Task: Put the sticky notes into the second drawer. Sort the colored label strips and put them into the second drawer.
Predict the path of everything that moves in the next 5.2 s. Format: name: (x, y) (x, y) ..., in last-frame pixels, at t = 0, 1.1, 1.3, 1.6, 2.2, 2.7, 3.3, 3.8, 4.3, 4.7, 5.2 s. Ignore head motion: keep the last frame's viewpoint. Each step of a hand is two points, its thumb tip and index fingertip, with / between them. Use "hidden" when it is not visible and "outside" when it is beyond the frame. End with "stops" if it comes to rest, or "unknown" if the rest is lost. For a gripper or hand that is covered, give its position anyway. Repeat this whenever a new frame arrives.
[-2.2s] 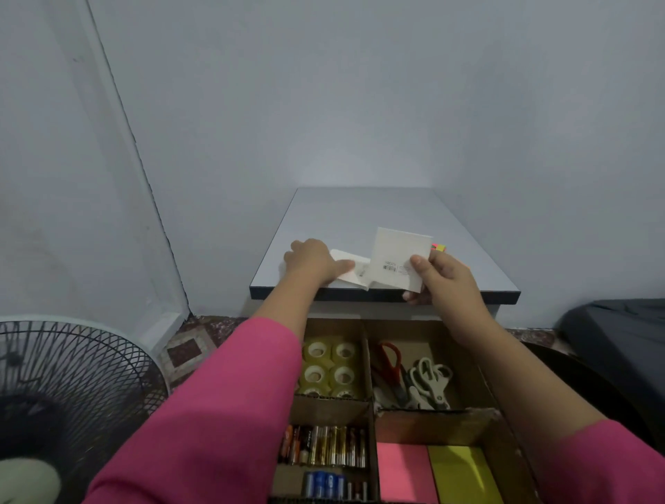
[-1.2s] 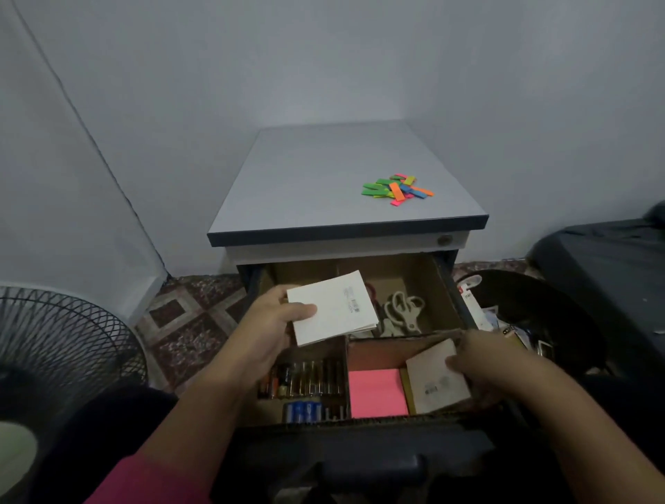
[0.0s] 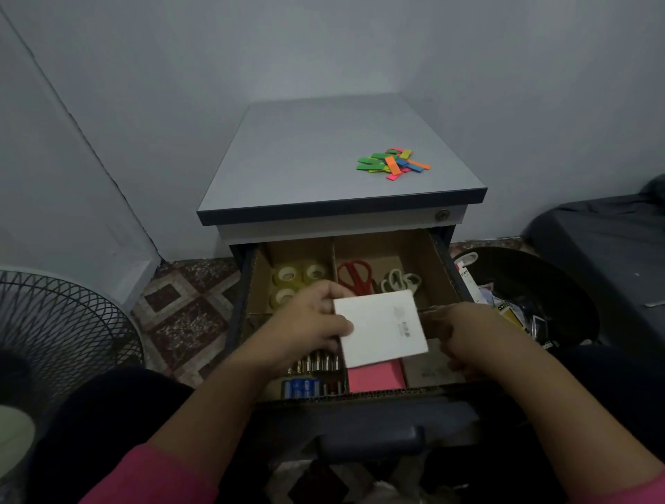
white sticky note pad: (380, 327) (385, 365) (388, 365) (391, 365) (395, 365) (394, 365) (384, 365) (384, 365) hidden hidden hidden
pile of colored label strips: (393, 163) (393, 163) (393, 163) (393, 163) (393, 163) (393, 163) (393, 163) (385, 160) (346, 148) (333, 147) (332, 142)
left hand: (348, 326)/(354, 304) (355, 313)/(366, 316) (374, 331)/(385, 332) (377, 367)/(396, 370) (368, 356)/(394, 358) (370, 353)/(395, 353) (346, 232)/(357, 217) (389, 173)/(348, 153) (336, 164)/(311, 134) (337, 165)/(314, 137) (326, 151)/(316, 132)
right hand: (449, 351)/(440, 340) (417, 368)/(417, 357) (432, 365)/(428, 353) (434, 371)/(431, 360) (429, 367)/(426, 362) (419, 381)/(421, 360) (422, 208)/(418, 204) (392, 168)/(421, 148) (359, 154)/(369, 135) (349, 154)/(348, 134) (360, 140)/(354, 137)

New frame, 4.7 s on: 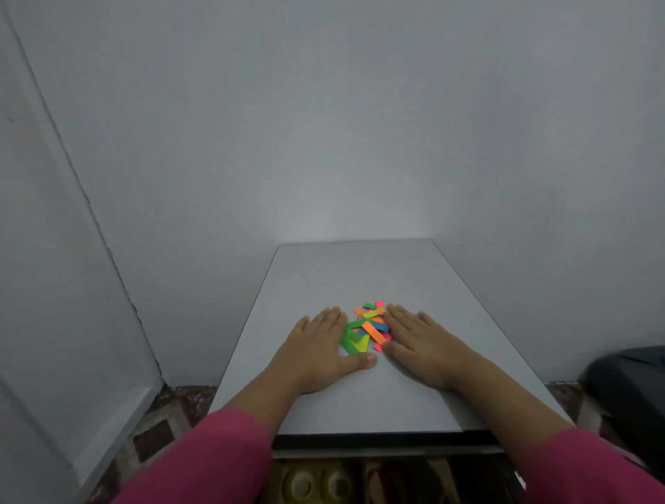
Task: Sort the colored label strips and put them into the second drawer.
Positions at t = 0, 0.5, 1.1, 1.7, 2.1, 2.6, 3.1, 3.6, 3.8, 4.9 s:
blue label strip: hidden hidden hidden (378, 322) (382, 306) (358, 360) stops
blue label strip: hidden hidden hidden hidden (355, 333) (355, 333) (355, 333) (355, 333) (355, 333) (362, 350)
green label strip: hidden hidden hidden (358, 326) (351, 316) (356, 316) (346, 314) hidden hidden hidden
left hand: (372, 356)/(345, 308) (360, 340)/(348, 308) (358, 326)/(346, 305) (354, 328)/(348, 328) (336, 318)/(335, 328) (343, 318)/(348, 323) (332, 314)/(335, 322) (343, 312)/(339, 319) (345, 313)/(346, 306) (358, 353)/(358, 345)
right hand: (385, 338)/(382, 306) (398, 325)/(391, 319) (385, 324)/(392, 331) (387, 321)/(392, 324) (396, 312)/(395, 323) (379, 322)/(383, 327) (371, 329)/(375, 316) (384, 323)/(388, 319) (388, 320)/(391, 319) (384, 329)/(386, 329)

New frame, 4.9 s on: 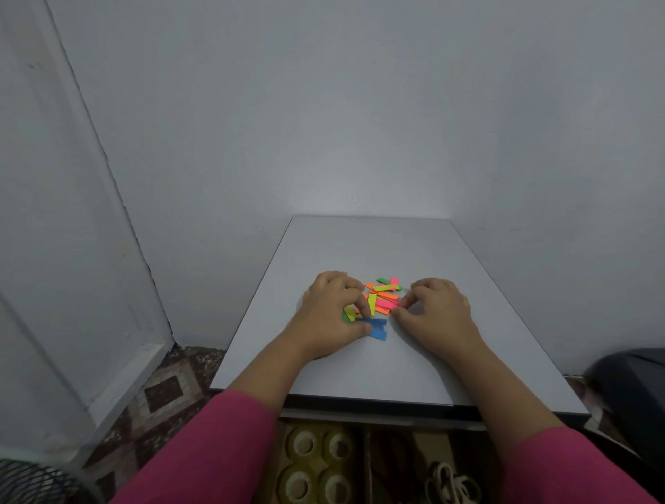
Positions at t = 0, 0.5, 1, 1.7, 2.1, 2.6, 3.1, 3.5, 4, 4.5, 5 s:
blue label strip: (375, 334) (375, 334) (375, 334) (374, 339) (372, 342) (375, 350) outside outside outside outside outside
blue label strip: (374, 322) (377, 322) (379, 313) (372, 327) (372, 326) (376, 333) (437, 488) outside outside outside outside
blue label strip: hidden hidden (390, 296) (372, 322) (375, 322) (377, 331) (442, 490) outside outside outside outside
left hand: (369, 324)/(370, 317) (373, 325)/(373, 318) (369, 307)/(373, 306) (367, 326)/(364, 323) (365, 327)/(365, 331) (365, 333)/(361, 341) (403, 480)/(414, 487) outside outside outside outside
right hand: (396, 303)/(399, 304) (406, 294)/(409, 300) (407, 290)/(406, 290) (380, 321)/(377, 320) (382, 319)/(380, 310) (389, 333)/(385, 331) (445, 500)/(444, 498) outside outside outside outside

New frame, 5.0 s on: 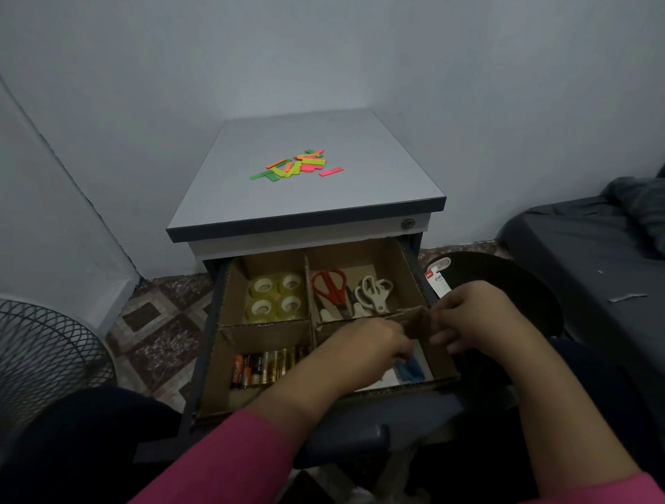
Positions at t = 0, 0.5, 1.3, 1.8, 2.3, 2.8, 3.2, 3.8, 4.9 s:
blue label strip: (401, 369) (402, 364) (369, 361) (346, 365) (328, 360) (330, 366) stops
blue label strip: (412, 369) hidden hidden hidden hidden hidden hidden hidden (368, 357)
left hand: (405, 351)/(414, 349) (368, 331)/(384, 326) (320, 310)/(329, 302) (319, 311)/(329, 303) (318, 311)/(328, 304) (317, 306)/(327, 299) (304, 301)/(316, 293) stops
right hand: (432, 325)/(425, 333) (414, 347)/(414, 346) (365, 357)/(371, 368) (348, 373)/(347, 355) (329, 369)/(332, 352) (338, 363)/(332, 352) (331, 373)/(332, 357) (345, 369)/(349, 359) (378, 371)/(374, 357)

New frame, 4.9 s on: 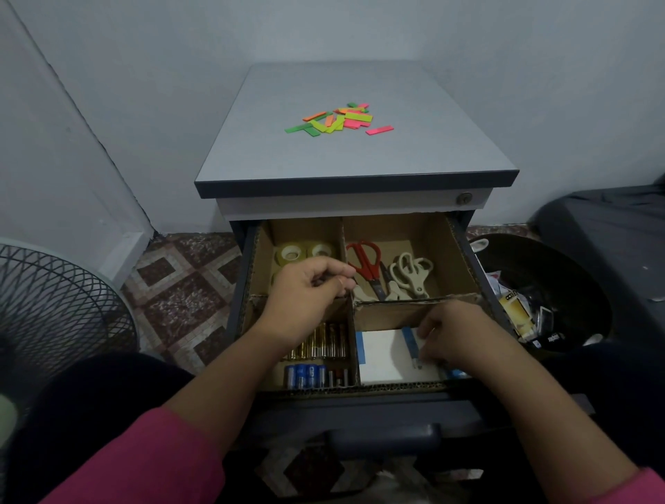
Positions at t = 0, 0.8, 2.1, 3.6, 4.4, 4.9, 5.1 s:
blue label strip: (410, 343) (375, 347) (369, 347) stops
blue label strip: hidden hidden (439, 351) (401, 346) (381, 348) stops
right hand: (417, 358)/(413, 342) (381, 354)/(372, 336) (447, 337)/(453, 345) (413, 358)/(409, 348) (388, 358)/(369, 333) (382, 359)/(376, 331) (382, 359)/(374, 331)

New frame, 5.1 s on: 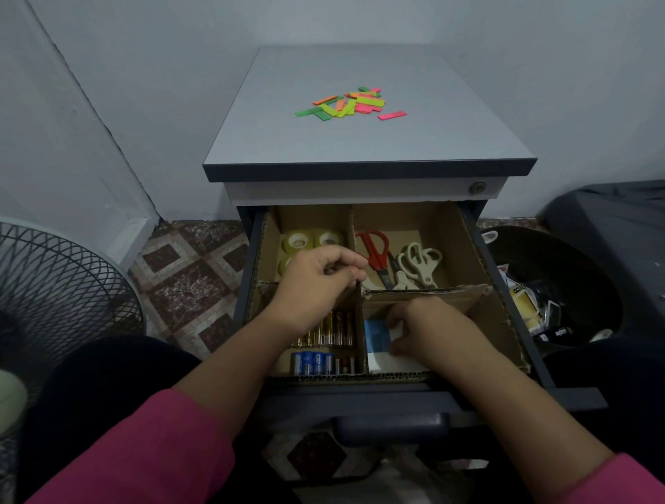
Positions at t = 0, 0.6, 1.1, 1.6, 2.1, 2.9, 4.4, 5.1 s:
blue label strip: hidden (454, 356) (455, 349) (422, 347) (395, 336) (409, 336) (377, 332) (375, 331)
right hand: (389, 348)/(381, 320) (451, 330)/(455, 337) (455, 338)/(455, 335) (425, 363)/(420, 334) (398, 347)/(395, 327) (419, 338)/(423, 334) (374, 337)/(358, 319) (366, 337)/(357, 321)

